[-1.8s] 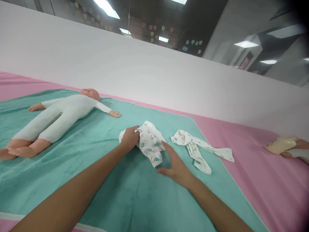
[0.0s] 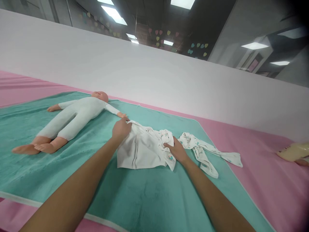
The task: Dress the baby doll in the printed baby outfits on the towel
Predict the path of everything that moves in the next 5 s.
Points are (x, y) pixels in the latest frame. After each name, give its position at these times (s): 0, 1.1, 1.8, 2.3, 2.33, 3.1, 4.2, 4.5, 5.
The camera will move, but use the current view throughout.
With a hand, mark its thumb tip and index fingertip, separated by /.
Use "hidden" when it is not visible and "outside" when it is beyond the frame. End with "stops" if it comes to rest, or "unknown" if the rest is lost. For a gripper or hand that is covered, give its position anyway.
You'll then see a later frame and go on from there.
white printed baby shirt: (146, 148) (157, 150) (155, 150) (156, 150) (156, 150) (151, 138) stops
left hand: (131, 125)/(132, 123) (146, 132)/(147, 123) (142, 127)/(142, 129) (146, 137)/(141, 136) (146, 137)/(141, 136) (129, 122)/(131, 119) (123, 122)/(126, 119) (147, 138)/(145, 134) (146, 133)/(148, 129)
right hand: (166, 143)/(166, 138) (207, 131)/(198, 127) (171, 139)/(172, 134) (172, 134)/(172, 136) (172, 133)/(173, 135) (163, 116)/(163, 118) (180, 134)/(176, 131) (155, 147)/(159, 148) (161, 145)/(161, 149)

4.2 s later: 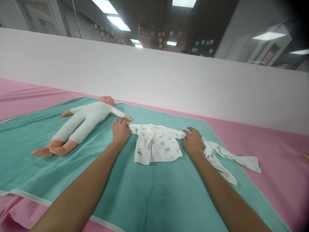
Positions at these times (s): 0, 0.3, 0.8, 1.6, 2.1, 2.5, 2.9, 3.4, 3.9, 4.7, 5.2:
white printed baby shirt: (157, 143) (156, 142) (157, 142) (158, 143) (159, 143) (164, 144) (155, 140) (151, 142) (158, 148) (154, 146) (154, 146)
left hand: (128, 125)/(131, 122) (152, 140)/(150, 136) (151, 135)/(152, 132) (143, 135)/(143, 130) (142, 133)/(143, 131) (161, 144)/(160, 141) (165, 162)/(165, 156) (165, 161)/(160, 163) (125, 129)/(121, 129) (108, 122)/(109, 117) (78, 113)/(87, 122)
right hand: (186, 136)/(183, 133) (160, 150)/(164, 151) (166, 147)/(167, 152) (192, 138)/(197, 133) (206, 138)/(201, 134) (178, 139)/(173, 136) (165, 148)/(160, 139) (162, 144)/(160, 140) (188, 140)/(189, 137) (181, 140)/(179, 137) (99, 118)/(99, 121)

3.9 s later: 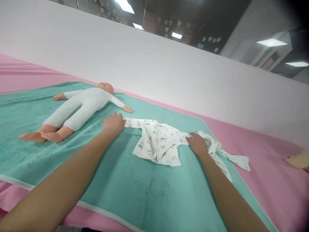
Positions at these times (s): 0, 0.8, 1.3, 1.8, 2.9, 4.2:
white printed baby shirt: (158, 142) (157, 140) (157, 140) (157, 140) (157, 140) (142, 129)
baby doll with white cloth body: (89, 101) (86, 101) (88, 101) (115, 112) (188, 138) (157, 133)
left hand: (125, 120)/(121, 119) (108, 111)/(109, 105) (75, 97)/(84, 109) (78, 99)/(99, 108) (157, 131)/(155, 127) (149, 101)/(148, 107)
right hand: (187, 137)/(189, 133) (183, 136)/(180, 132) (98, 105)/(98, 108) (122, 117)/(129, 109) (202, 138)/(191, 132) (166, 129)/(163, 129)

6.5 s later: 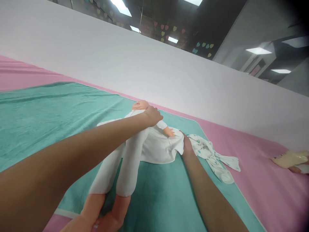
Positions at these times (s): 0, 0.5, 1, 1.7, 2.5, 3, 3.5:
white printed baby shirt: hidden hidden (153, 134) (140, 133) (149, 129) (150, 129) (147, 128)
white printed baby pants: (212, 155) (212, 155) (212, 155) (212, 155) (220, 156) (200, 155) (155, 165)
baby doll with white cloth body: (136, 129) (136, 132) (136, 133) (146, 131) stops
left hand: (153, 126)/(157, 124) (155, 129)/(157, 125) (163, 124)/(165, 122) (127, 123)/(128, 125) (138, 131)/(136, 125) (143, 147)/(145, 139) (141, 143)/(138, 144)

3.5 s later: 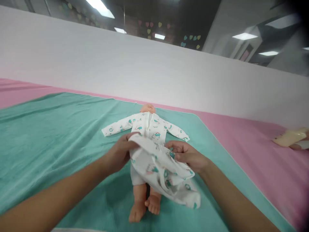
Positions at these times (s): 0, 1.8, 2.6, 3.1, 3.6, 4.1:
white printed baby pants: (162, 169) (139, 174) (127, 187) (133, 190) (137, 188) (149, 177)
left hand: (143, 145)/(140, 146) (139, 145)/(146, 157) (124, 138)/(138, 117) (156, 162)/(156, 140) (159, 177)/(162, 168) (149, 184)/(159, 179)

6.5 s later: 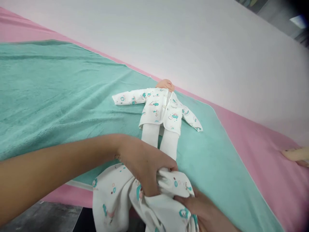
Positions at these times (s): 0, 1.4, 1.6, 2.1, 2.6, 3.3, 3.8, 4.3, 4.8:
white printed baby pants: (147, 200) (150, 179) (151, 175) (154, 180) (160, 170) (159, 167) (161, 172) (167, 177) (173, 181)
left hand: (149, 202)/(168, 189) (162, 169)/(187, 162) (167, 160)/(186, 155) (178, 181)/(188, 156) (186, 168)/(187, 148) (169, 147)/(176, 148) (181, 144)/(178, 146) (187, 165)/(193, 164) (192, 169)/(203, 162)
right hand: (173, 201)/(162, 185) (184, 176)/(175, 155) (184, 173)/(170, 154) (181, 152)/(173, 144) (185, 141)/(188, 140) (187, 140)/(189, 140) (186, 140)/(185, 138) (230, 160)/(210, 156) (218, 142)/(217, 144)

